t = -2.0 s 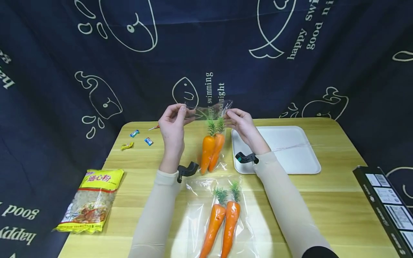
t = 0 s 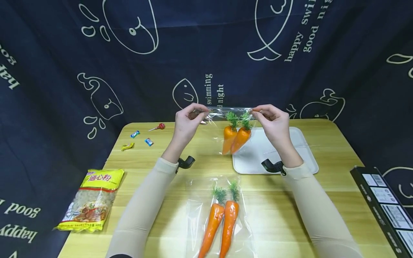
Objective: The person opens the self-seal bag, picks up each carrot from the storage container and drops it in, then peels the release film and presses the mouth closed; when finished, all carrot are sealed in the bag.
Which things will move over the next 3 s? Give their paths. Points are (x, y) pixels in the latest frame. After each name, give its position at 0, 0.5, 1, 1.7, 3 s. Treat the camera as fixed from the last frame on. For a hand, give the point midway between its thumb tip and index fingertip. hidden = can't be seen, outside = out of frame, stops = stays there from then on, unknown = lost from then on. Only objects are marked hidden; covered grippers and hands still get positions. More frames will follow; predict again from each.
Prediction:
clear bag with two stubby carrots: (232, 133) (232, 133) (227, 131) (234, 131) (275, 192)
clear bag with two slender carrots: (221, 219) (221, 219) (221, 219) (221, 219) (217, 204)
left hand: (212, 112) (222, 116) (225, 109) (221, 113) (209, 167)
right hand: (256, 111) (247, 114) (233, 111) (253, 112) (286, 155)

